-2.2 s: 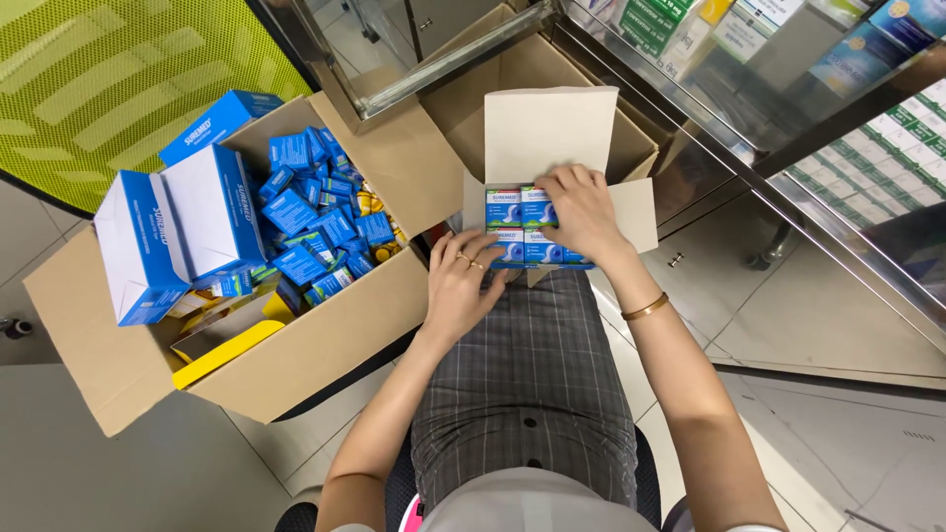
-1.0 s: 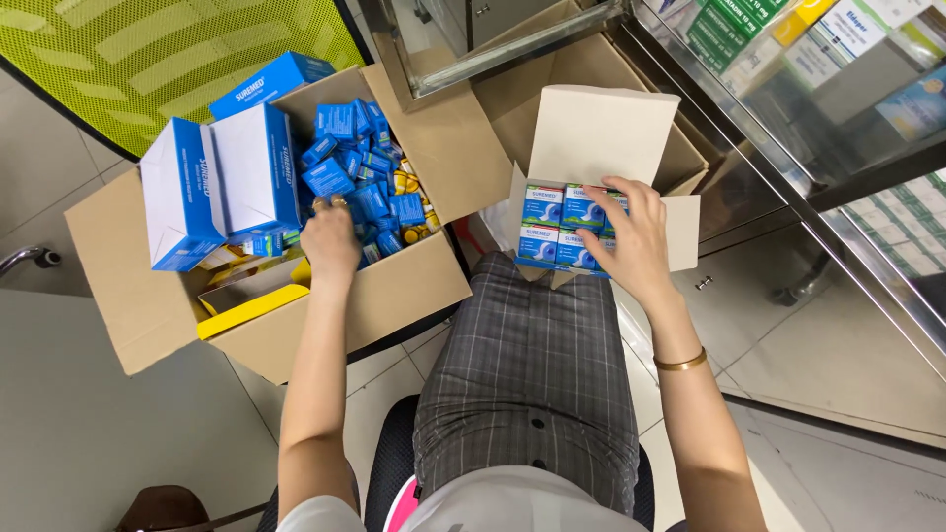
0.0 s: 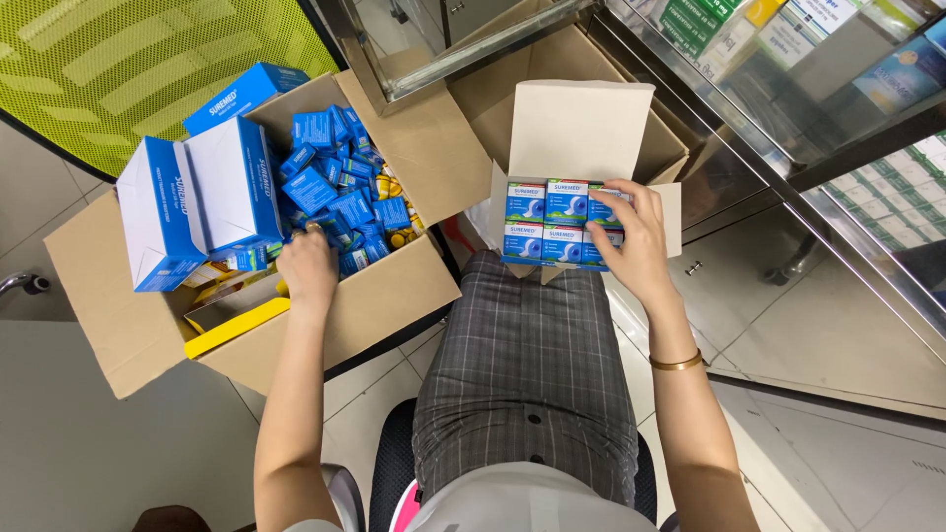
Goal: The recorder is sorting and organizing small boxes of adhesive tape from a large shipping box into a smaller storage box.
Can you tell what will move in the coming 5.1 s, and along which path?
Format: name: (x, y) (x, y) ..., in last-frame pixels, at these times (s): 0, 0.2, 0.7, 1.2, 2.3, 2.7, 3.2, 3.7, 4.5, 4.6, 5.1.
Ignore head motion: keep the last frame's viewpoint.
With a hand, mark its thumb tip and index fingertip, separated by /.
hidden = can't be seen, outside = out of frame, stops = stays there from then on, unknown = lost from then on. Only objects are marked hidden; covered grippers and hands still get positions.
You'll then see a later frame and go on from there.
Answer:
small blue tape box: (303, 241) (299, 243) (492, 275) (537, 200) (528, 193) stops
small blue tape box: (309, 189) (309, 189) (309, 189) (309, 189) (304, 175) (303, 179) (523, 259) (600, 235) (602, 239) stops
left hand: (331, 249)/(313, 234) (313, 254)/(313, 245) (464, 277)/(475, 259) (507, 234)/(477, 197) (319, 193)/(308, 156) (318, 195)/(325, 181) (489, 256)/(504, 246) (508, 218)/(483, 183) (491, 207)/(483, 184) stops
right hand: (589, 226)/(590, 195) (592, 228)/(594, 197) (515, 309)/(506, 230) (531, 228)/(531, 173) (549, 218)/(558, 184) (560, 221)/(567, 189) (523, 302)/(516, 221) (595, 265)/(589, 211) (590, 268)/(577, 241) (591, 269)/(581, 243) (594, 280)/(585, 248)

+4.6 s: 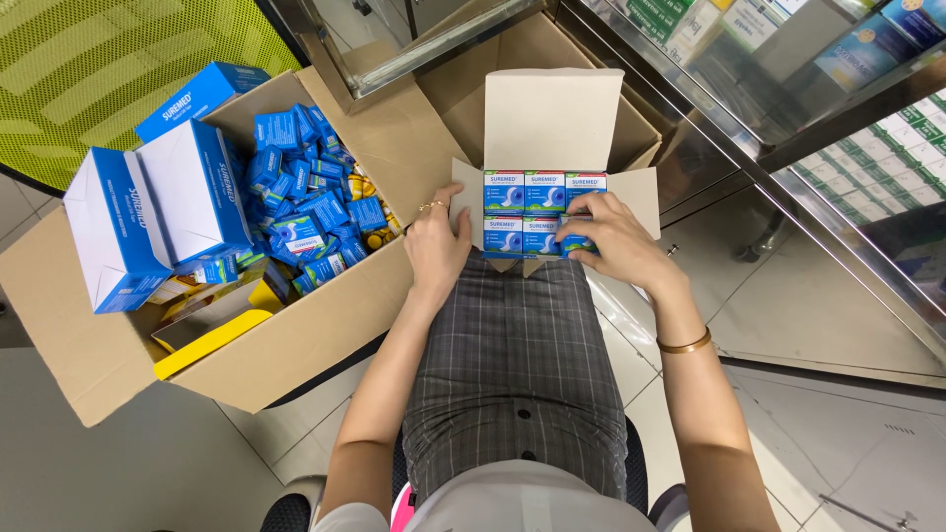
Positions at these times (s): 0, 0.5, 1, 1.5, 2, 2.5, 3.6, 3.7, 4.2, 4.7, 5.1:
blue Suremed display box with handwriting: (545, 208) (546, 208) (538, 209) (543, 209) (547, 210) (544, 209) (546, 206) (545, 206) (541, 204) (561, 196) (569, 201)
small blue tape box: (297, 238) (297, 238) (299, 223) (284, 230) (511, 240) (528, 232) (541, 230) (541, 230) (541, 230) (541, 230) hidden
small blue tape box: hidden hidden hidden hidden (323, 210) (323, 210) (323, 210) (323, 210) (300, 198) (311, 151) (507, 243)
left hand: (464, 209)/(456, 187) (462, 209)/(453, 187) (315, 216)/(310, 191) (312, 232)/(302, 215) (510, 249)/(484, 241) (477, 217)/(447, 191) (350, 187)/(324, 165) (298, 189)/(282, 171) (304, 217)/(308, 185) (306, 170)/(288, 138) (491, 234)/(500, 209)
right hand: (569, 266)/(557, 241) (572, 277)/(562, 246) (565, 273)/(566, 219) (559, 263)/(562, 219) (511, 268)/(512, 208) (516, 262)/(501, 224) (525, 264)/(526, 218) (528, 258)/(529, 215) (536, 251)/(540, 212) (537, 243)/(539, 199) (509, 268)/(514, 200)

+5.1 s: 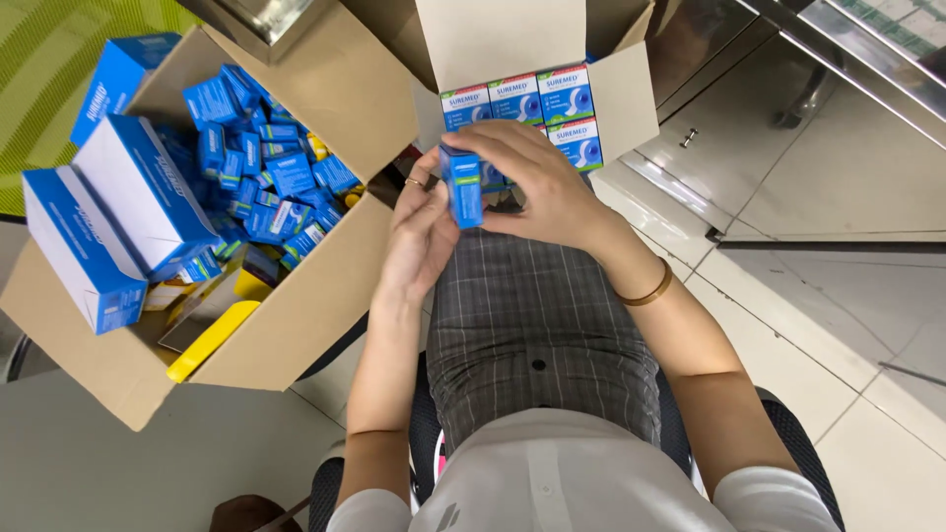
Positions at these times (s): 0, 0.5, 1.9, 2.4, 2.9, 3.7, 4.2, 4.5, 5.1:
small blue tape box: (464, 188) (487, 178) (484, 171) (478, 175) (472, 177) (484, 172) hidden hidden hidden
left hand: (442, 181)/(450, 147) (429, 162)/(381, 136) (432, 169)/(413, 150) (433, 170)/(412, 149) (433, 169)/(414, 150) (467, 170)/(449, 141) (471, 171)/(473, 149) (450, 89)/(402, 54) (476, 174)/(474, 142)
right hand: (470, 218)/(450, 137) (495, 207)/(467, 143) (491, 188)/(457, 138) (482, 201)/(461, 154) (478, 198)/(449, 183) (513, 182)/(510, 150) (592, 143)/(584, 136) (571, 148)/(579, 136) (575, 155)/(596, 138)

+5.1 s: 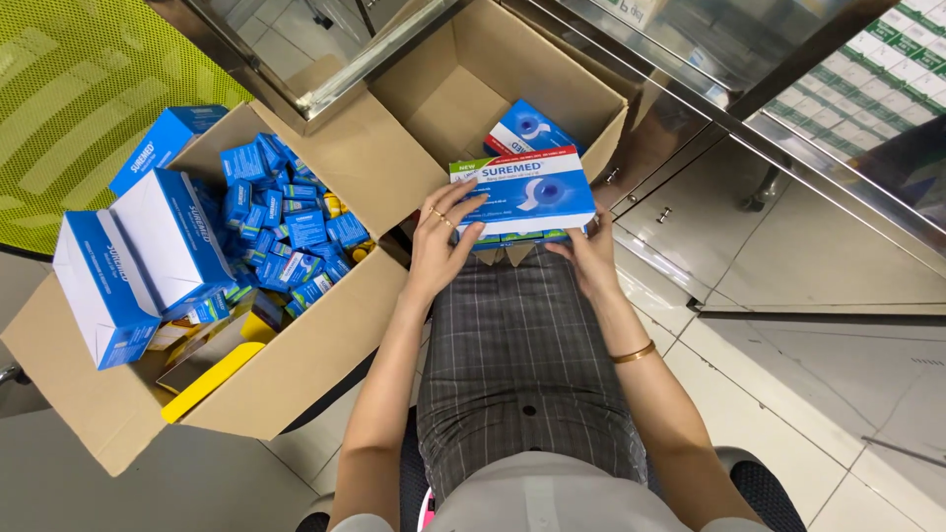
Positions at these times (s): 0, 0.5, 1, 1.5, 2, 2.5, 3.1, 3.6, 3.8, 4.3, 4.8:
blue Suremed display box with handwriting: (520, 197) (516, 196) (515, 196) (516, 198) (515, 196) (515, 197) (516, 196) (516, 196) (515, 195) (558, 252) (509, 121)
left hand: (482, 226)/(482, 200) (485, 240)/(487, 217) (485, 238)/(486, 220) (482, 244)/(487, 231) (480, 251)/(488, 230) (515, 247)/(508, 244) (519, 246)/(505, 251) (521, 244)/(505, 228) (520, 238)/(505, 229) (511, 252)/(485, 211) (492, 128)/(456, 121)
right hand: (567, 216)/(585, 202) (518, 242)/(514, 248) (518, 253)/(521, 258) (519, 253)/(522, 257) (557, 224)/(554, 222) (557, 224)/(554, 221) (558, 224)/(556, 218) (559, 223)/(554, 218) (559, 221)/(554, 217) (609, 240)/(594, 234) (592, 203)/(593, 189)

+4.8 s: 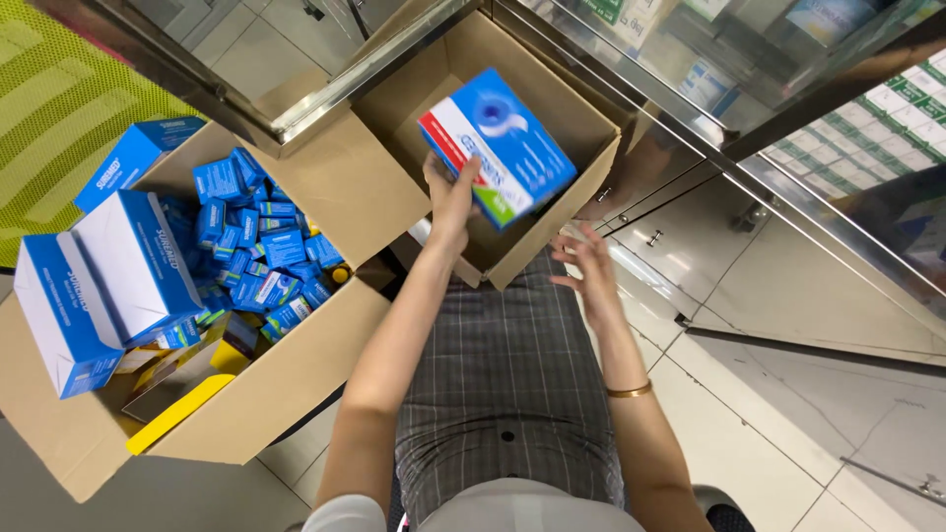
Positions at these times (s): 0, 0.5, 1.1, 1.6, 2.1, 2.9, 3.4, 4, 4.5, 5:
blue Suremed display box with handwriting: (497, 149) (529, 151) (519, 183) stops
blue Suremed display box: (67, 313) (67, 313) (67, 313) (106, 274) (57, 270) (392, 285) (534, 248) (517, 245) (491, 244) (487, 233)
left hand: (477, 160)/(441, 147) (521, 158)/(496, 156) (520, 174)/(480, 125) (132, 350)/(53, 325) (91, 360)/(14, 379) (336, 368)/(282, 330) (465, 341)/(430, 273) (448, 296)/(445, 266) (418, 188)/(379, 153) (413, 182)/(386, 160)
right hand: (577, 242)/(580, 223) (515, 234)/(559, 205) (530, 240)/(572, 208) (496, 259)/(544, 221) (474, 267)/(515, 223) (396, 331)/(384, 283) (543, 266)/(584, 250) (589, 266)/(571, 252) (524, 287)/(552, 255) (508, 262)/(535, 228)

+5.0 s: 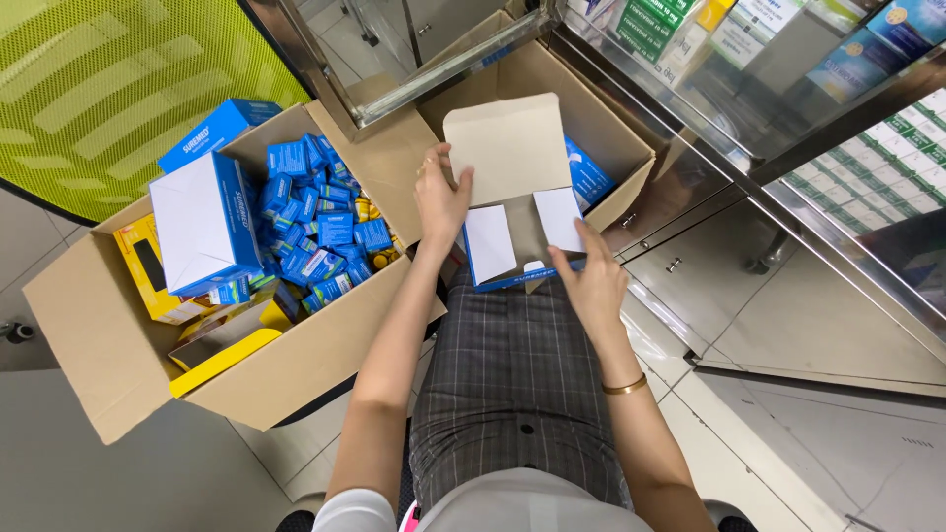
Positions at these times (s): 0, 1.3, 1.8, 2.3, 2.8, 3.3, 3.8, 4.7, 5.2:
small blue tape box: (336, 229) (336, 229) (336, 229) (326, 211) (391, 190) (554, 243) (562, 246) (573, 221) (569, 223)
left hand: (469, 172)/(448, 149) (441, 233)/(420, 220) (332, 237)/(308, 220) (329, 230)/(332, 198) (403, 223)/(392, 197) (554, 241)/(554, 228) (546, 253)/(574, 226) (563, 241)/(561, 211) (492, 243)/(468, 232)
right hand: (551, 250)/(580, 222) (600, 252)/(592, 253) (595, 257)/(604, 245) (596, 258)/(605, 242) (603, 252)/(598, 245) (602, 254)/(593, 249) stops

